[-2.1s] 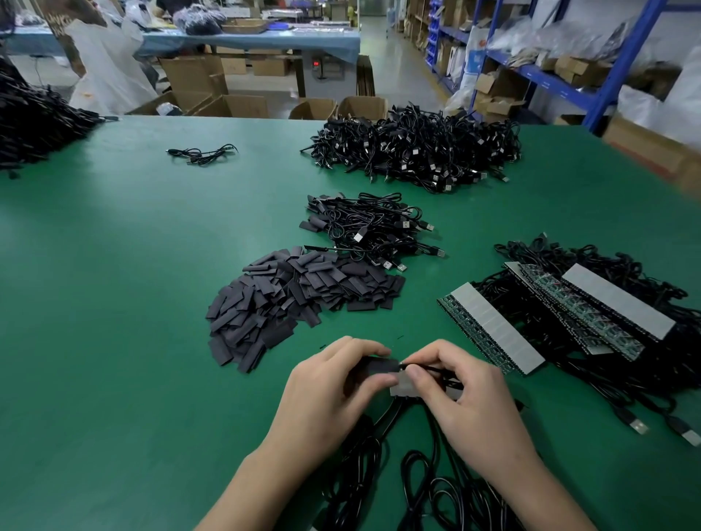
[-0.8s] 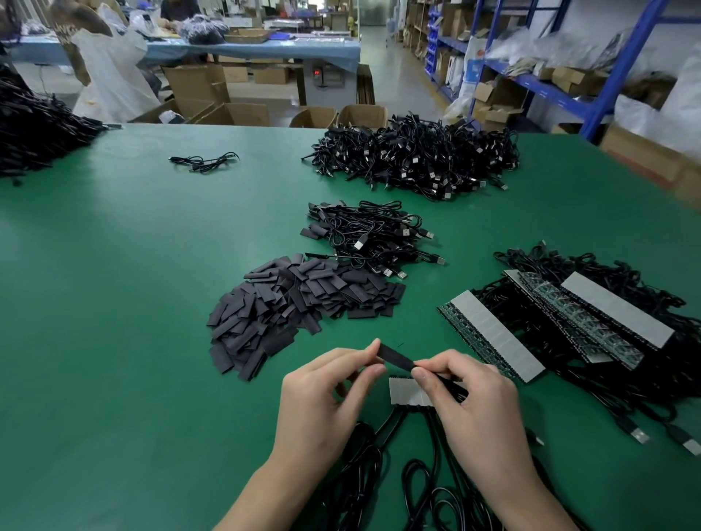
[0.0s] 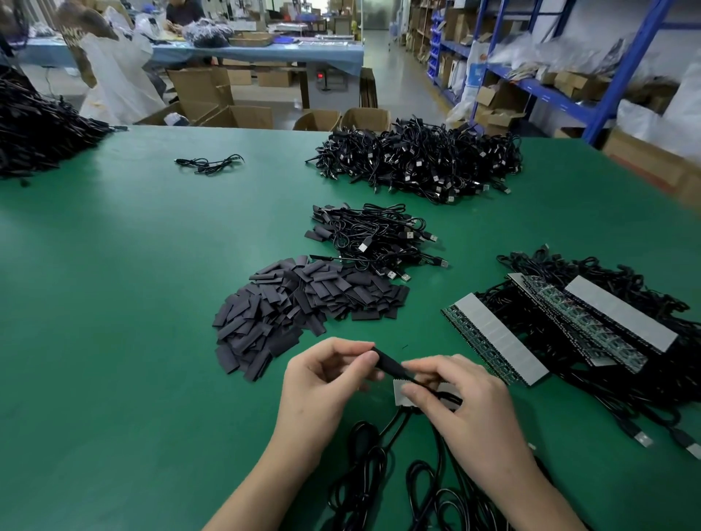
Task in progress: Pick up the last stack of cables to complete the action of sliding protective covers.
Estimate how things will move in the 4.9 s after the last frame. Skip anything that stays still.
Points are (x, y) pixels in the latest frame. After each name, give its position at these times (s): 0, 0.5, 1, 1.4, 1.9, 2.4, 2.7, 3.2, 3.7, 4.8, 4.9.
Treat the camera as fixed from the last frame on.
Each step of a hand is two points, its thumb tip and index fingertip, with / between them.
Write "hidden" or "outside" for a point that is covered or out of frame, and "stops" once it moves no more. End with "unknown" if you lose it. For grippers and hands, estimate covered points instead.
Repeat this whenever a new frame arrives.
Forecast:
circuit board strip with attached cables: (429, 394) (429, 394) (426, 398) (427, 393) (413, 381) (414, 383) (413, 384) (416, 384) (425, 382) stops
coiled black USB cable: (444, 395) (435, 379) (399, 231) hidden hidden hidden hidden hidden hidden hidden hidden
coiled black USB cable: (359, 478) (359, 478) (362, 483) (360, 484) (351, 487) (356, 487) (354, 490) (352, 490) (355, 480) (441, 382) (442, 381)
coiled black USB cable: (422, 489) (422, 489) (418, 488) (420, 488) (406, 489) (408, 487) (407, 489) (405, 493) (405, 498) (369, 484) (369, 484)
flat dark protective sleeve: (391, 365) (357, 336) (350, 204) hidden hidden hidden hidden hidden hidden hidden hidden
left hand: (372, 357)/(374, 350) (339, 332)/(340, 319) (406, 388)/(389, 352) (409, 406)/(397, 370) (386, 364)/(388, 372) (387, 367)/(390, 382) (387, 367)/(389, 383) (390, 364)/(392, 382) (368, 349)/(373, 350) (309, 348)/(304, 329) (306, 347)/(299, 329)
right hand: (403, 390)/(401, 370) (420, 382)/(414, 369) (397, 241)/(396, 230) (359, 281)/(362, 283) (393, 372)/(398, 363) (391, 375)/(396, 373) (391, 378)/(396, 374) (390, 375)/(394, 375) (365, 384)/(364, 385) (404, 373)/(418, 391) (406, 374)/(419, 394)

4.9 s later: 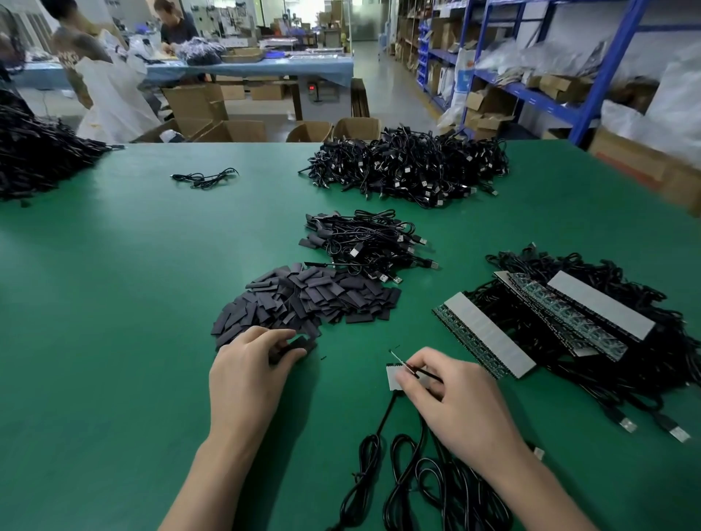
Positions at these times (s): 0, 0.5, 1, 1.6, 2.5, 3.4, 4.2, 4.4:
coiled black USB cable: (429, 376) (435, 381) (436, 385) (433, 386) (435, 387) (436, 388) (445, 390) (446, 392)
flat dark protective sleeve: (291, 347) (331, 349) (388, 386) (389, 390) (389, 395) (384, 392) (375, 380) (374, 380)
left hand: (301, 351)/(295, 333) (340, 356)/(334, 336) (394, 394)/(395, 368) (398, 397)/(398, 377) (398, 399)/(397, 383) (394, 393)/(395, 383) (382, 382)/(383, 369) (384, 380)/(383, 370)
right hand: (396, 370)/(410, 389) (399, 373)/(400, 381) (404, 379)/(393, 390) (404, 384)/(387, 377) (403, 389)/(397, 394) (402, 388)/(396, 388) (415, 375)/(418, 398) (413, 380)/(419, 404)

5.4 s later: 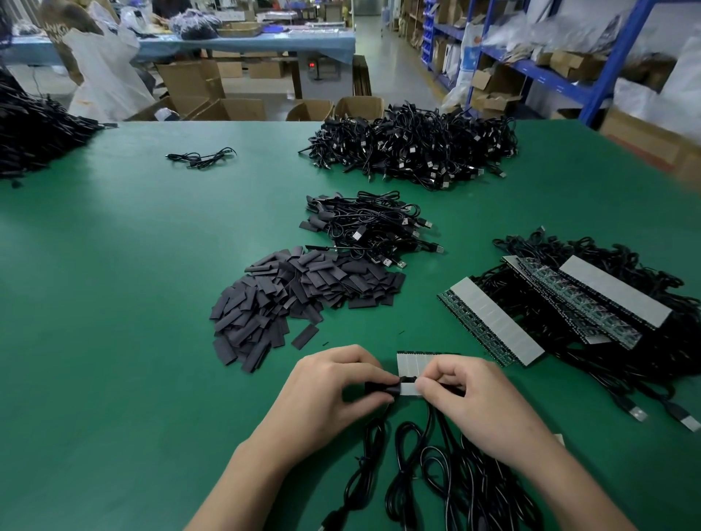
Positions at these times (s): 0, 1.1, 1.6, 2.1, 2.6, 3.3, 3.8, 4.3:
flat dark protective sleeve: (381, 388) (385, 387) (394, 390) (376, 378) (377, 377) (383, 372) (382, 372) (378, 378)
left hand: (394, 396)/(398, 380) (396, 392)/(398, 378) (400, 391)/(403, 381) (392, 373)/(403, 375) (390, 372)/(401, 369) (388, 361)/(399, 368) (389, 362)/(397, 372) (394, 387)/(394, 366)
right hand: (417, 379)/(425, 397) (412, 388)/(417, 394) (409, 392)/(409, 393) (409, 377)/(415, 373) (411, 377)/(422, 382) (405, 380)/(413, 377) (404, 377)/(409, 377) (406, 383)/(408, 380)

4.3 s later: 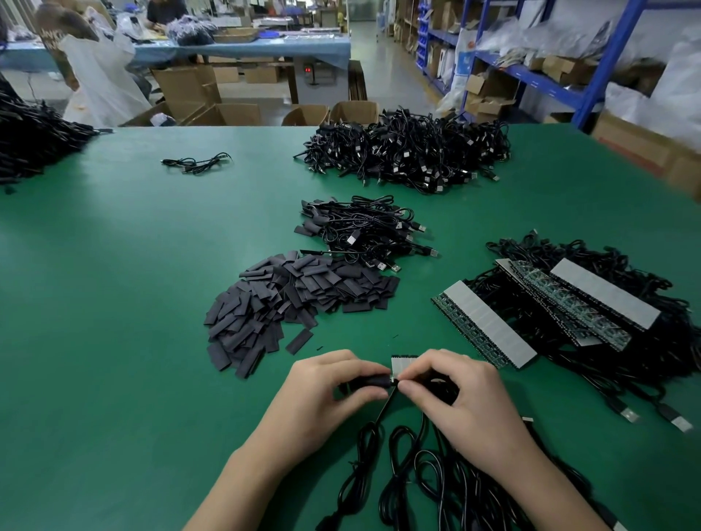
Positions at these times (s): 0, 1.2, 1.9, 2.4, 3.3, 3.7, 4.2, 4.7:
circuit board strip with attached cables: (412, 367) (412, 367) (412, 367) (412, 367) (412, 367) (412, 367) (404, 372) (398, 372)
coiled black USB cable: (440, 386) (448, 381) (450, 378) (452, 373) (408, 365) (365, 211) hidden hidden
coiled black USB cable: (360, 469) (360, 469) (360, 469) (360, 469) (360, 469) (360, 469) (360, 469) (353, 481)
flat dark protective sleeve: (371, 382) (386, 361) (395, 353) (402, 347) (350, 345) (308, 203) hidden hidden
left hand: (387, 391)/(388, 371) (372, 365)/(366, 340) (373, 364)/(380, 341) (377, 362)/(384, 328) (337, 336)/(343, 326) (339, 332)/(345, 357) (350, 346)/(355, 324) (383, 367)/(381, 376)
right hand: (400, 387)/(401, 384) (407, 367)/(406, 384) (413, 360)/(417, 374) (419, 354)/(423, 369) (428, 385)/(428, 383) (405, 218)/(404, 217) (393, 380)/(398, 346) (379, 396)/(395, 353)

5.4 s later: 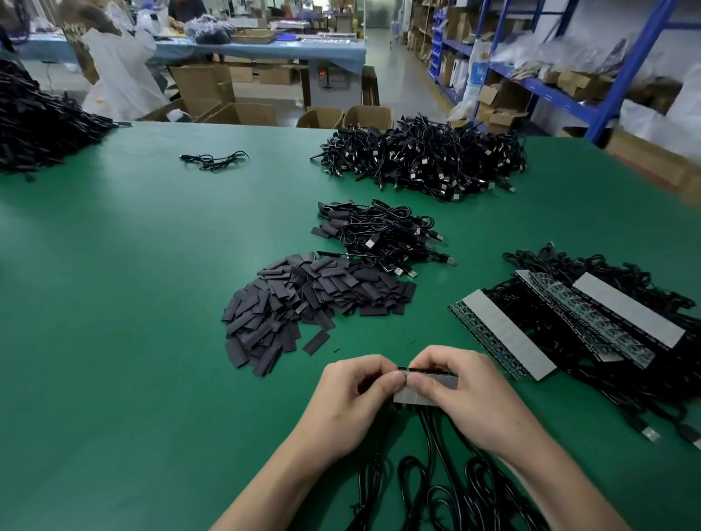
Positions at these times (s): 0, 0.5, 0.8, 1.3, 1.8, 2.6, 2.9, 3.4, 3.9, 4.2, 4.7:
circuit board strip with attached cables: (427, 388) (441, 385) (431, 387) (443, 405) stops
coiled black USB cable: (369, 489) (370, 486) (368, 479) (536, 360) (463, 383) (471, 390) stops
flat dark protective sleeve: (317, 343) (317, 343) (317, 343) (317, 340) (393, 369) (407, 383) stops
left hand: (401, 371)/(399, 394) (401, 369)/(403, 391) (399, 359)/(398, 364) (318, 339)/(311, 332) (386, 374)/(384, 368) (417, 394)/(417, 371) (418, 393)/(417, 372) (418, 397)/(420, 376) (418, 396)/(419, 374) (418, 394)/(418, 375) (415, 384)/(417, 371)
right hand: (404, 376)/(408, 384) (413, 375)/(411, 378) (390, 387)/(390, 384) (538, 296)/(508, 324) (412, 370)/(420, 383) (420, 377)/(428, 404) (422, 383)/(419, 390) (425, 386)/(424, 391) (423, 385)/(420, 388) stops

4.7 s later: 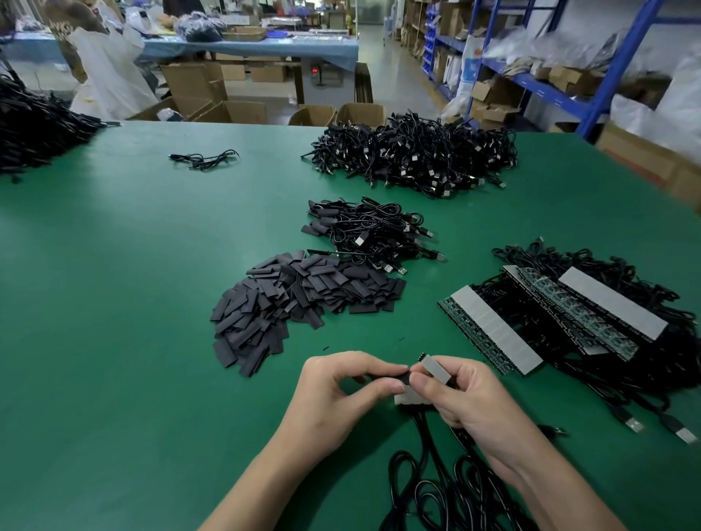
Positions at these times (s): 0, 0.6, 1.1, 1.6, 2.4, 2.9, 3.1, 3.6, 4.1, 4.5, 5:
coiled black USB cable: (456, 384) (454, 385) (453, 386) (454, 387) (446, 388) (447, 389) (448, 389) (447, 391) (448, 385) (446, 391) (443, 393)
flat dark protective sleeve: (394, 379) (395, 379) (395, 381) (397, 382) (390, 391) (390, 392) (392, 391) (388, 392) (379, 375) (379, 382) (379, 386)
left hand: (401, 380)/(403, 367) (403, 384)/(403, 368) (403, 386)/(404, 369) (403, 385)/(405, 370) (410, 397)/(405, 379) (410, 399)/(409, 380) (408, 398)/(406, 381) (403, 395)/(402, 383) (389, 377)/(386, 366) (392, 387)/(390, 375) (393, 394)/(391, 382)
right hand: (409, 379)/(403, 386) (410, 374)/(404, 386) (410, 378)/(402, 387) (411, 381)/(404, 385) (408, 394)/(411, 401) (410, 393)/(413, 399) (411, 392)/(414, 401) (404, 394)/(401, 399) (411, 381)/(413, 396) (405, 387)/(408, 401) (404, 395)/(414, 412)

